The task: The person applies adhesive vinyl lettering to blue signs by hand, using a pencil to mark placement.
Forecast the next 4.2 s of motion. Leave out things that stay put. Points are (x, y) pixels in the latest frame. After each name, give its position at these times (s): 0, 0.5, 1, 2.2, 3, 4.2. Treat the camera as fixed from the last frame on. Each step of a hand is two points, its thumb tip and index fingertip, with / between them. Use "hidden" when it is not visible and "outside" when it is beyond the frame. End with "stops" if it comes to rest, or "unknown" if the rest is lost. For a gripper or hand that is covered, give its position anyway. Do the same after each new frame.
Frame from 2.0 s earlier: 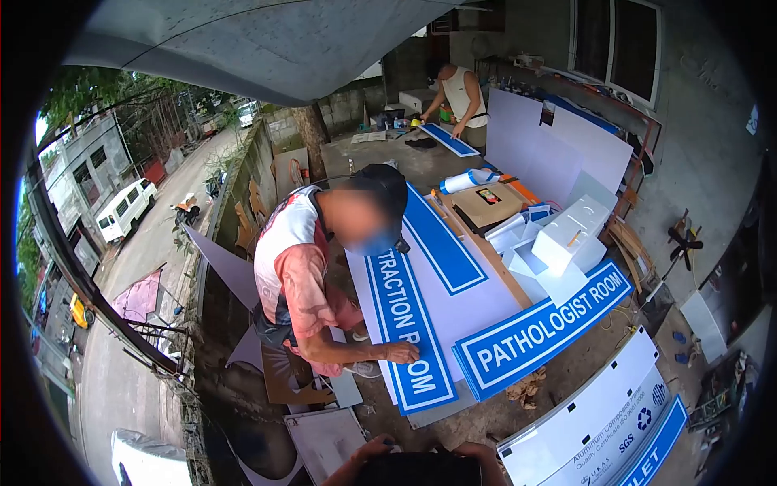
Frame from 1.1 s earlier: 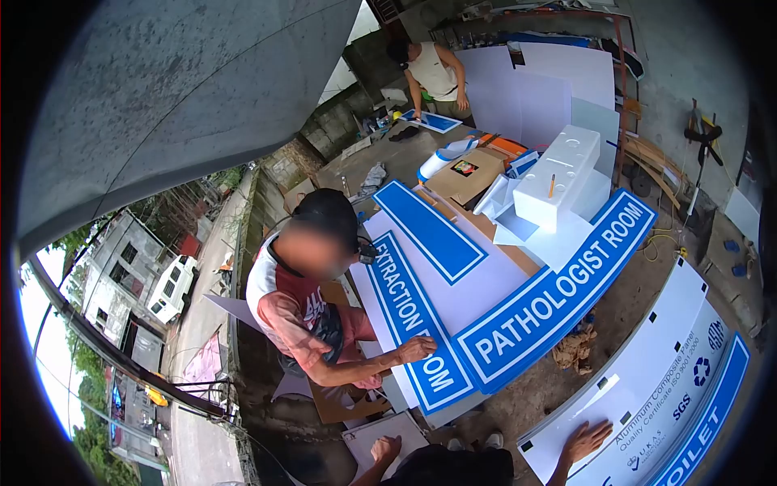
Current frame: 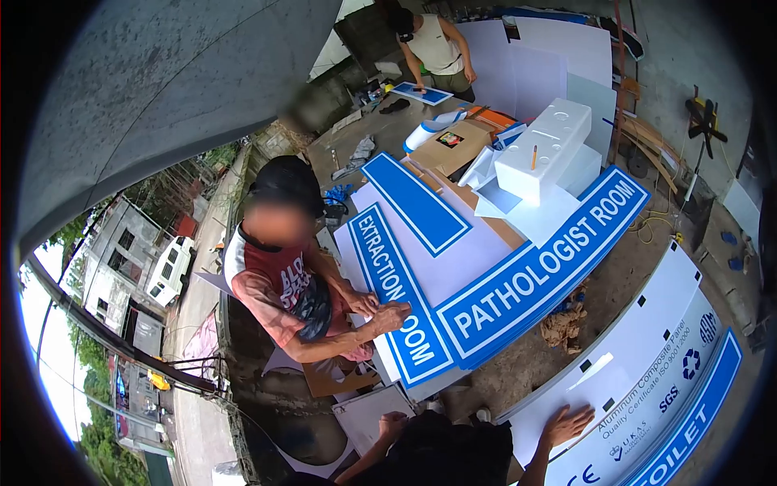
blue EXTRACTION ROOM sign: (393, 289) (393, 289) (393, 289) (393, 289) (392, 283) (376, 301)
left hand: (406, 418)/(405, 415) (409, 413)/(407, 413) (407, 412)/(407, 414) (332, 226)/(342, 227) (379, 310)/(380, 318) (335, 292)/(361, 286)
right hand: (570, 406)/(591, 406) (570, 404)/(591, 406) (569, 403)/(592, 406) (479, 406)/(492, 400) (443, 373)/(456, 370) (410, 372)/(415, 368)

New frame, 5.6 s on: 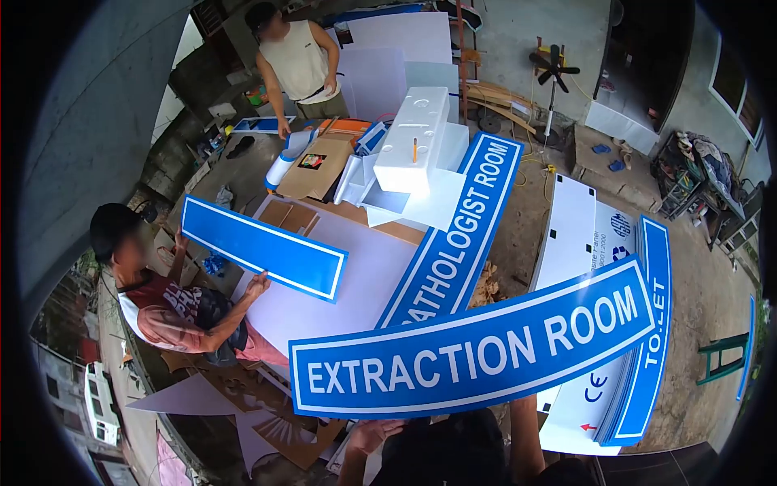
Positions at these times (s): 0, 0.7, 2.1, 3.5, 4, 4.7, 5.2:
blue EXTRACTION ROOM sign: (476, 356) (444, 312) (463, 236) (464, 239) (464, 240) (472, 259) (472, 259)
yellow pencil: (414, 151) (414, 151) (414, 151) (414, 151) (427, 116) (431, 112) (426, 122)
left hand: (380, 415)/(389, 405) (302, 366)/(305, 354) (390, 347)/(380, 342) (407, 339)/(373, 337) (410, 342)/(378, 338) (377, 295)/(359, 291) (385, 301)/(361, 289)
right hand: (528, 336)/(508, 326) (531, 270)/(506, 255) (500, 198)/(504, 202) (413, 183)/(421, 146) (420, 155)/(427, 127) (425, 154)/(432, 126) (419, 135)/(428, 113)

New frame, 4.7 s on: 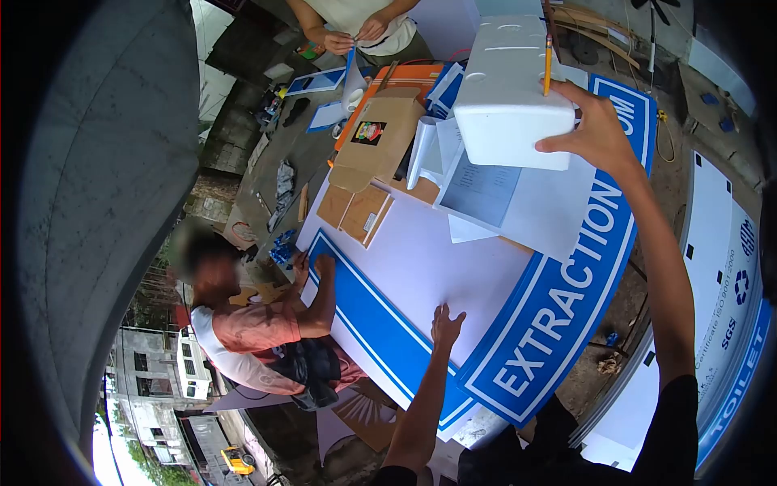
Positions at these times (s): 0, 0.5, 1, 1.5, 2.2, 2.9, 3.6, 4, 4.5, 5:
white styrofoam box: (512, 95) (509, 98) (507, 119) (519, 130) (519, 130) (519, 130) hidden hidden hidden hidden
yellow pencil: (548, 66) (542, 87) (536, 108) (515, 173) (515, 173) hidden hidden hidden hidden hidden
left hand: (466, 313)/(444, 303) (475, 320)/(447, 303) (476, 321)/(447, 303) (476, 318)/(444, 302) (402, 408)/(400, 407) (417, 400)/(408, 407) (414, 400)/(407, 407) (435, 388)/(420, 376) (445, 374)/(437, 361) (443, 369)/(434, 358)
right hand: (545, 150)/(551, 89) (536, 120)/(544, 68) (524, 182)/(534, 123) (513, 268)/(528, 227) outside (467, 416)/(459, 401) (469, 415)/(463, 396) stops

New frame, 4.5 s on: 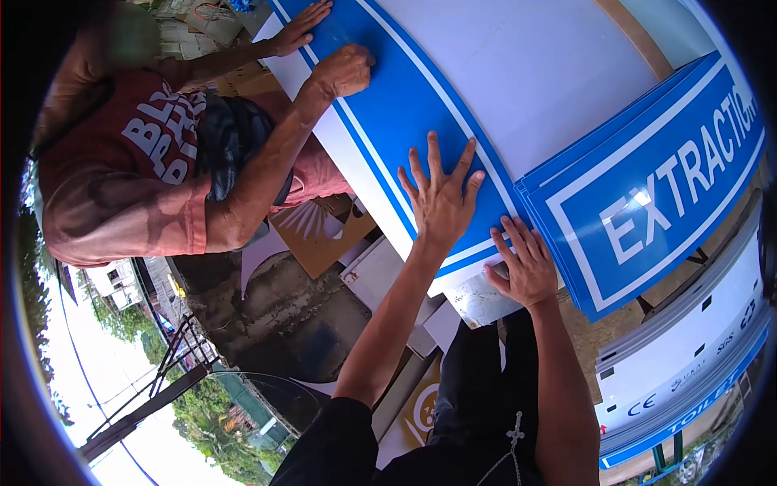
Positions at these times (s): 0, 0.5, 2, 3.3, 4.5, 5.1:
left hand: (480, 173)/(468, 146) (477, 163)/(463, 139) (444, 265)/(441, 251) (416, 108)/(386, 89) (473, 200)/(441, 174) (492, 248)/(460, 220)

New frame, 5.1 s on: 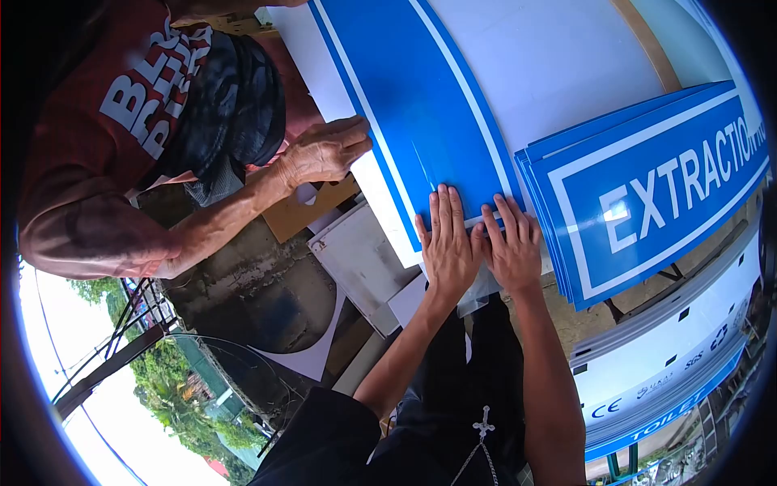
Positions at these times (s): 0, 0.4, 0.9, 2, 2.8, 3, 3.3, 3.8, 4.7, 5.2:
strip of clear transfer tape: (471, 298) (466, 277) (469, 262) (436, 362) (364, 457) (360, 465) outside (372, 475) (400, 458) (407, 444)
left hand: (479, 224)/(448, 191) (489, 266)/(461, 233) (466, 303)/(478, 271) (421, 411)/(418, 400) (353, 455)/(342, 445) outside/(344, 481) outside outside (400, 460)/(394, 454) (374, 465)/(376, 441)
right hand: (479, 235)/(485, 207) (480, 237)/(485, 207) (479, 237)/(487, 208) (474, 241)/(483, 212) (344, 458)/(342, 451) (339, 454)/(332, 449) outside outside (464, 387)/(481, 372) (459, 399)/(475, 380)

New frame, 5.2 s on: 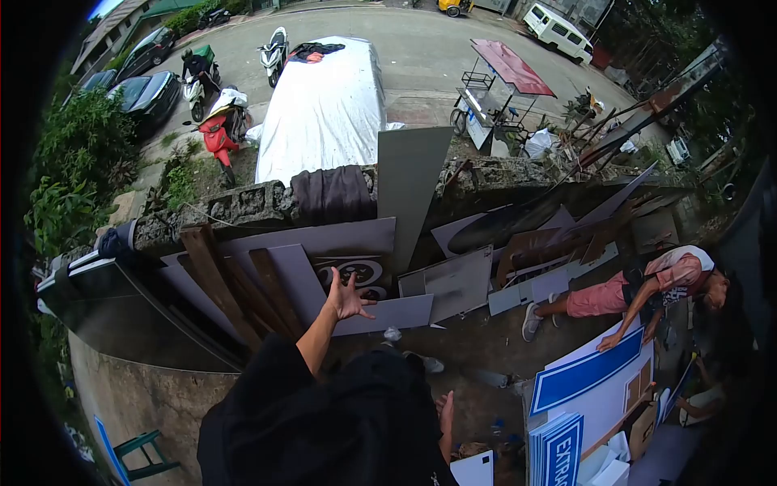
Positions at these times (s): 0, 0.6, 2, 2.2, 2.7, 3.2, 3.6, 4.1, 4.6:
left hand: (331, 265)/(358, 272) (382, 318)/(376, 324) (552, 360)/(554, 359) (563, 386)/(565, 387) (556, 391)/(559, 393) stops
right hand: (450, 389)/(441, 393) (435, 396)/(433, 396) (549, 395)/(547, 396) stops

